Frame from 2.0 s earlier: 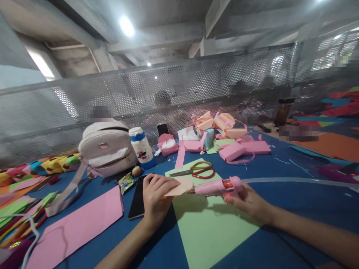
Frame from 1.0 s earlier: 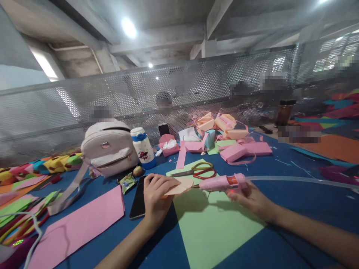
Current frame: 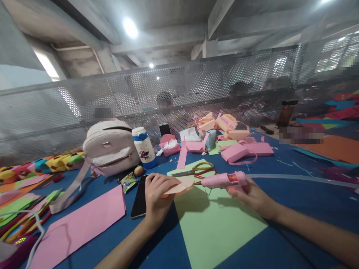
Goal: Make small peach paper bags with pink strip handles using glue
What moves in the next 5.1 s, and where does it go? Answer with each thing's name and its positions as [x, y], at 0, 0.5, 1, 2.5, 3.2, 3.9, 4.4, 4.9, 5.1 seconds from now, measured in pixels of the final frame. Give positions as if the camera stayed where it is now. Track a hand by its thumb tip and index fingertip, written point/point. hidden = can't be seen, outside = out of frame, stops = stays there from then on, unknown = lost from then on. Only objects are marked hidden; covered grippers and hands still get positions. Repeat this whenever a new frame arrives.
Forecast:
peach paper bag: [182, 185] [182, 184] [182, 185] [181, 186] [180, 185] [179, 187] [179, 188] [176, 188] [177, 191]
pink hot glue gun: [228, 180] [227, 178] [227, 178] [228, 177] [226, 175] [224, 176] [225, 175] [224, 171] [235, 163]
right hand: [226, 189]/[227, 197] [225, 187]/[220, 189] [225, 186]/[218, 187] [226, 184]/[228, 191] [225, 184]/[228, 195] [223, 184]/[227, 195] [224, 183]/[228, 194] [222, 179]/[223, 186] [231, 171]/[236, 179]

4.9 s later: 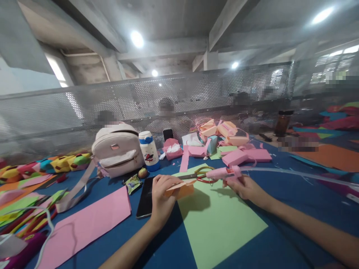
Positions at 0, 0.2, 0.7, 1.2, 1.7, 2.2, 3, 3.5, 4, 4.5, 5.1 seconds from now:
peach paper bag: [182, 188] [183, 190] [184, 190] [183, 189] [185, 189] [185, 189] [185, 190] [189, 194] [200, 204] [205, 201] [210, 204]
pink hot glue gun: [227, 173] [237, 166] [229, 177] [229, 174] [229, 176] [242, 165] [247, 168] [258, 168] stops
left hand: [180, 182]/[183, 186] [181, 184]/[184, 187] [182, 183]/[184, 187] [180, 182]/[183, 185] [181, 183]/[184, 186] [181, 183]/[184, 186] [181, 183]/[183, 185] [186, 182]/[183, 180] [194, 189]/[189, 187] [192, 187]/[191, 188] [192, 192]/[194, 195]
right hand: [225, 181]/[225, 188] [233, 173]/[238, 181] [224, 187]/[231, 191] [227, 180]/[230, 192] [226, 182]/[228, 194] [238, 173]/[246, 179] [254, 179]/[253, 175] [211, 197]/[204, 179] [203, 186]/[209, 187] [209, 185]/[209, 186] [213, 185]/[215, 189]

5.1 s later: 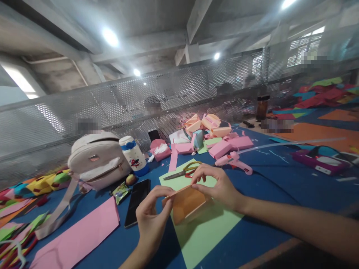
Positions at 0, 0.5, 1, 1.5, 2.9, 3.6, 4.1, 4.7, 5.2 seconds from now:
left hand: [172, 194]/[174, 197] [175, 195]/[175, 198] [175, 196]/[177, 200] [176, 199]/[178, 203] [177, 204]/[181, 206] [178, 205]/[183, 206] [179, 206]/[184, 208] [179, 206]/[183, 209] [177, 202]/[180, 206]
right hand: [190, 183]/[194, 187] [191, 186]/[195, 190] [190, 193]/[192, 190] [191, 194]/[191, 192] [192, 200]/[192, 199] [191, 203]/[192, 203] [190, 206]/[191, 205] [191, 204]/[191, 204] [190, 198]/[192, 196]

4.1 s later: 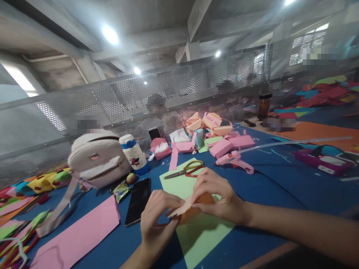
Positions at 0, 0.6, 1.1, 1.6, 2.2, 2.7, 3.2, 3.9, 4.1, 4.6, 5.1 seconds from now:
left hand: [180, 206]/[184, 208] [179, 206]/[183, 209] [177, 202]/[181, 206] [177, 201]/[180, 204] [176, 200]/[180, 204] [177, 199]/[180, 204] [176, 198]/[178, 203] [175, 199]/[178, 203] [176, 199]/[178, 203] [174, 198]/[177, 202] [176, 200]/[178, 204]
right hand: [191, 206]/[192, 205] [191, 205]/[192, 204] [191, 198]/[192, 196] [191, 194]/[192, 193] [192, 196]/[193, 195] [192, 187]/[194, 189] [191, 190]/[190, 188] [190, 192]/[190, 190] [191, 190]/[193, 192] [193, 180]/[195, 183] [191, 191]/[193, 193]

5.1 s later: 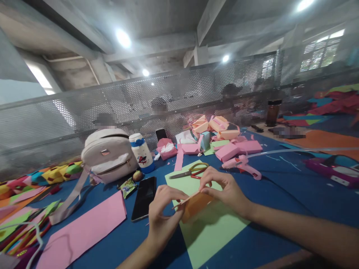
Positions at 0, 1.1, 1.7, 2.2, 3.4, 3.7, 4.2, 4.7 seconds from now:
peach paper bag: [195, 204] [189, 198] [183, 198] [183, 201] [184, 204] [186, 202] [183, 208] [184, 205]
left hand: [184, 199]/[187, 202] [178, 197]/[180, 200] [175, 193]/[178, 195] [176, 193]/[177, 196] [177, 195]/[178, 199] [177, 197]/[179, 200] [179, 196]/[180, 203] [179, 194]/[179, 200]
right hand: [200, 190]/[201, 192] [200, 187]/[199, 188] [183, 192]/[181, 190] [182, 187]/[182, 188] [182, 193]/[183, 192] [181, 196]/[180, 194] [186, 189]/[186, 190] [187, 187]/[188, 186]

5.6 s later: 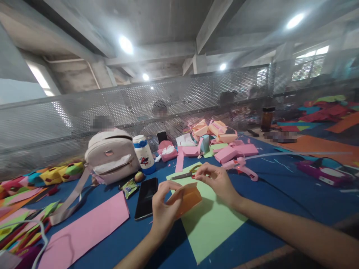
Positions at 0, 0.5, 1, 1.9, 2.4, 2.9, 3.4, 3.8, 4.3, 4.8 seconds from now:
peach paper bag: [187, 199] [187, 198] [187, 197] [187, 198] [186, 198] [186, 197] [184, 195] [184, 194] [182, 192] [180, 186]
right hand: [194, 175]/[196, 178] [196, 170]/[194, 174] [195, 172]/[196, 175] [195, 173]/[193, 177] [196, 174]/[193, 177] [195, 173]/[194, 178] [194, 174]/[193, 173] [196, 173]/[190, 175] stops

